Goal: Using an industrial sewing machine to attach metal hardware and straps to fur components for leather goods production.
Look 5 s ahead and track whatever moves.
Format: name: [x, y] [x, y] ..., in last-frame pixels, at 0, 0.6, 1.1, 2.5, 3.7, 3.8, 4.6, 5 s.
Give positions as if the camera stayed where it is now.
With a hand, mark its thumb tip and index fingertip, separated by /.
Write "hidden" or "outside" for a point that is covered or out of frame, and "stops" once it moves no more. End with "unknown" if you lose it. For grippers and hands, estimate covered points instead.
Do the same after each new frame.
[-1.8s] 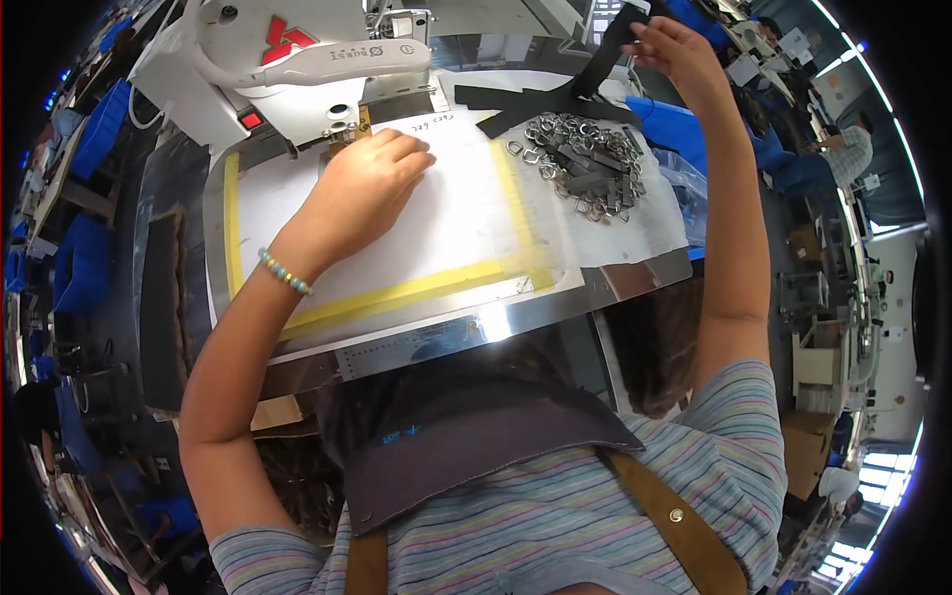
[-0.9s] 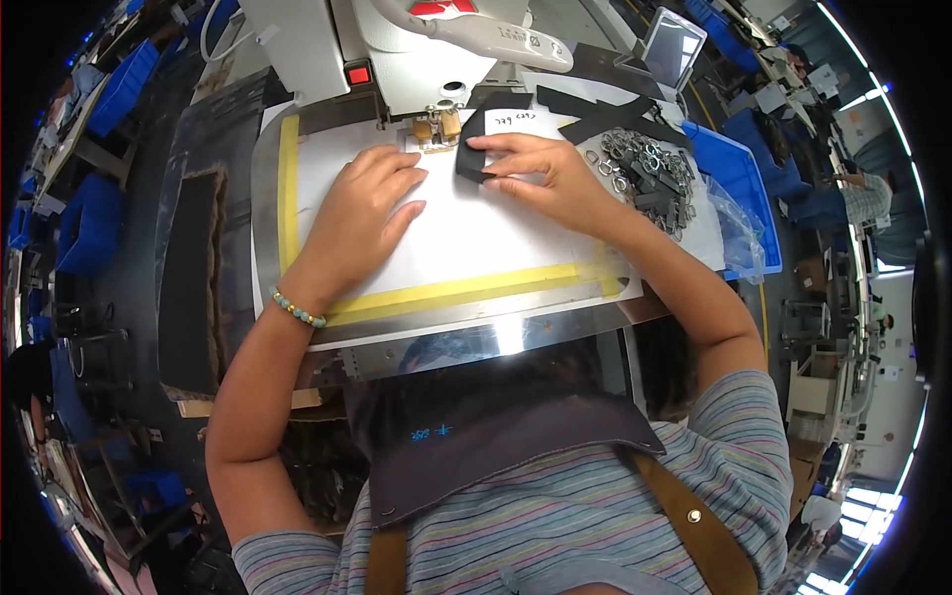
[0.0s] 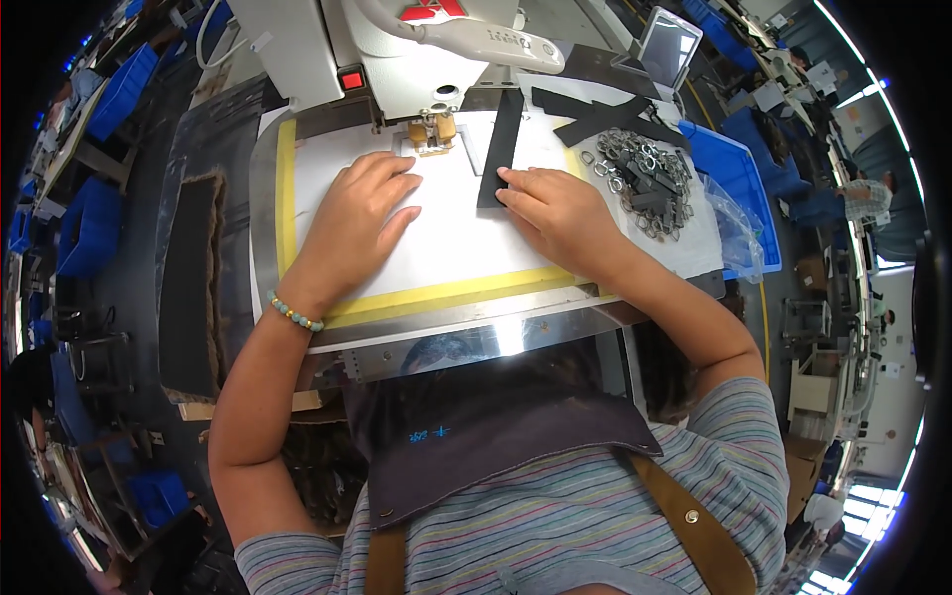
long black strap: [501, 146] [445, 145] [432, 141] stops
brown fur strip: [192, 283] [192, 283] [192, 283] [192, 283] [299, 322] [321, 309] [461, 289] [465, 284]
left hand: [411, 211]/[412, 183] [421, 209]/[420, 164] [428, 208]/[418, 159] [432, 199]/[414, 147] [272, 321]/[239, 240] [298, 321]/[266, 236] [394, 270]/[395, 240] [424, 222]/[424, 195]
right hand: [511, 217]/[504, 192] [469, 143]/[462, 103] [466, 139]/[454, 116] [460, 199]/[445, 145] [473, 195]/[429, 171] [477, 186]/[435, 164] [502, 177]/[486, 153] [465, 182]/[450, 143]

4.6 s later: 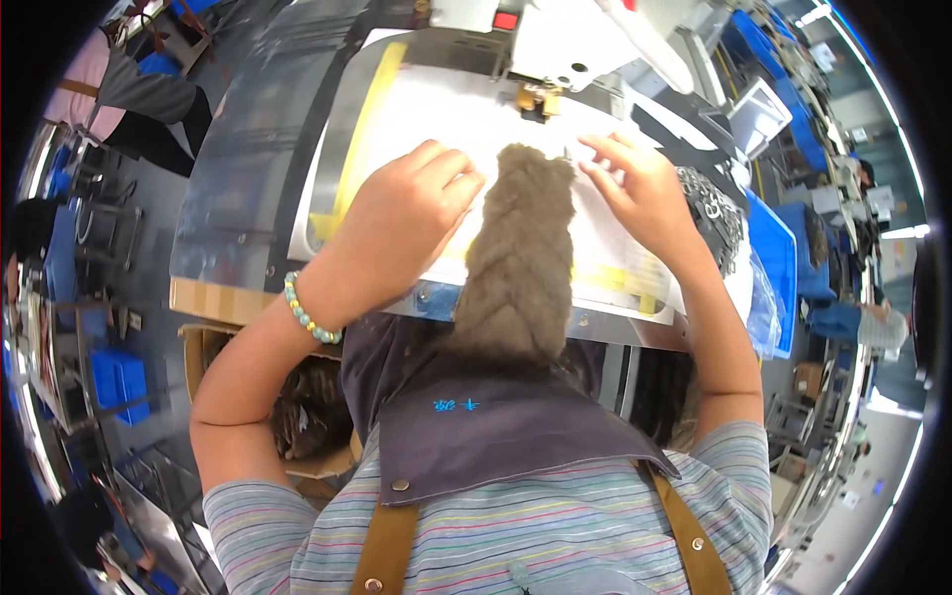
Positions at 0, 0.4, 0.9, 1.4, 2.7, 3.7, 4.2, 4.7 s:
brown fur strip: [519, 256] [518, 255] [521, 250] [522, 251] [520, 255] [518, 254] [517, 233] [520, 228]
left hand: [463, 212]/[477, 184] [504, 182]/[514, 156] [497, 183]/[507, 161] [493, 184]/[504, 169] [494, 181]/[505, 159] [483, 205]/[502, 191] [493, 147]/[493, 141] [496, 133]/[498, 127]
right hand: [588, 170]/[580, 143] [550, 162]/[548, 122] [546, 165]/[546, 125] [578, 178]/[575, 146] [562, 170]/[559, 130] [563, 202]/[565, 194] [564, 148]/[567, 143] [563, 140]/[564, 134]

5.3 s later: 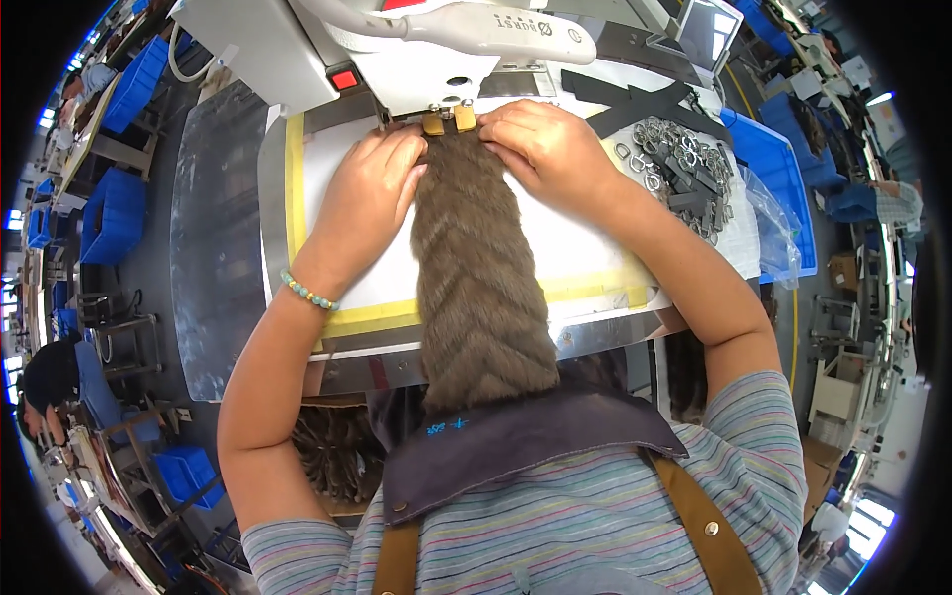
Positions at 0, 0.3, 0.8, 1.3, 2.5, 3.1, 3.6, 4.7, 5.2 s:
short black strap tab: hidden hidden hidden hidden hidden [667, 161] [665, 136] [643, 109] [515, 120]
left hand: [420, 170]/[419, 151] [419, 172]/[422, 149] [419, 173]/[419, 158] [415, 175]/[420, 158] [408, 196]/[423, 167] [433, 187]/[435, 170] [438, 190]/[439, 172] [490, 187]/[500, 178] [466, 190]/[472, 170]
right hand: [495, 148]/[492, 139] [504, 153]/[500, 144] [508, 152]/[500, 142] [514, 170]/[503, 158] [540, 169]/[531, 155] [674, 166]/[678, 154] [670, 135]/[671, 130] [646, 122]/[643, 113] [523, 134]/[511, 113]

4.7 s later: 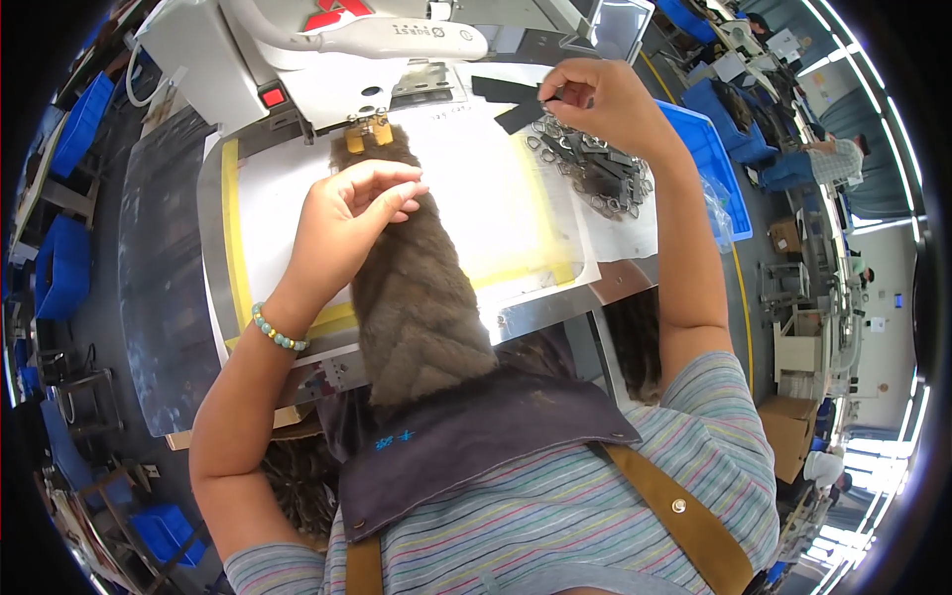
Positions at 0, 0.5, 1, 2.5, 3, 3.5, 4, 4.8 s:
short black strap tab: [550, 101] [430, 126] [423, 149] [445, 110] [428, 124] [385, 173] [382, 182] [381, 156]
metal ring: hidden [376, 384] hidden hidden [340, 258] [374, 168] [372, 169] [388, 172]
left hand: [409, 189]/[419, 180] [387, 194]/[392, 176] [339, 407]/[335, 403] [384, 364]/[382, 343] [327, 274]/[333, 266] [368, 172]/[359, 166] [364, 177]/[349, 167] [383, 184]/[368, 174]
right hand: [554, 113]/[551, 106] [437, 138]/[425, 120] [432, 152]/[422, 141] [449, 120]/[443, 111] [432, 126]/[434, 117] [411, 193]/[407, 184] [409, 202]/[405, 194] [411, 184]/[404, 174]

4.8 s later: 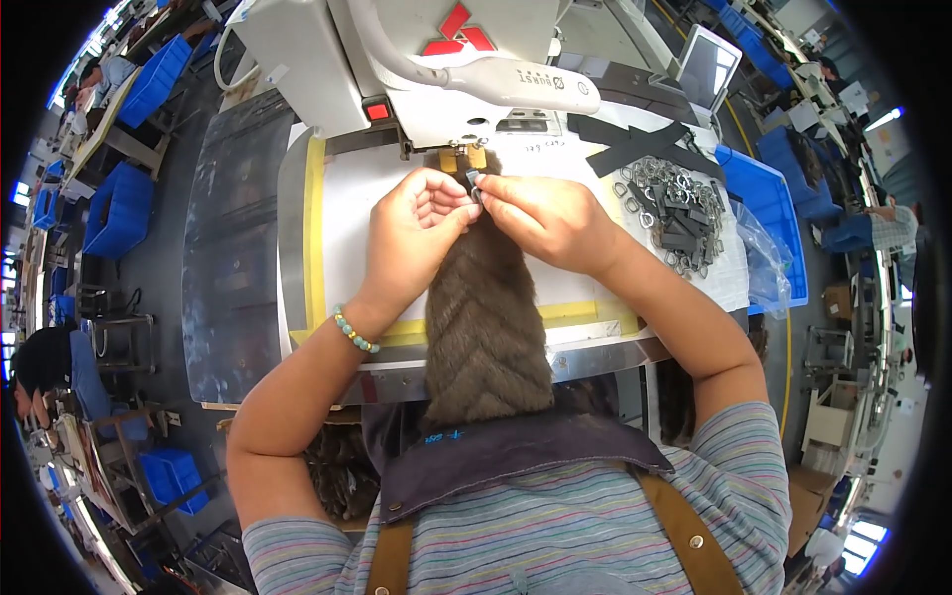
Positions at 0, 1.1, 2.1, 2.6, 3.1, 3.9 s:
short black strap tab: [473, 180] [463, 166] stops
metal ring: [476, 195] [463, 178] stops
left hand: [472, 208]/[458, 195] [459, 212]/[454, 201] [465, 223]/[469, 194] stops
right hand: [499, 214]/[494, 203] [481, 194]/[478, 182] [484, 190]/[467, 168] [488, 197]/[471, 166] [489, 203]/[476, 171] [490, 195]/[472, 165]

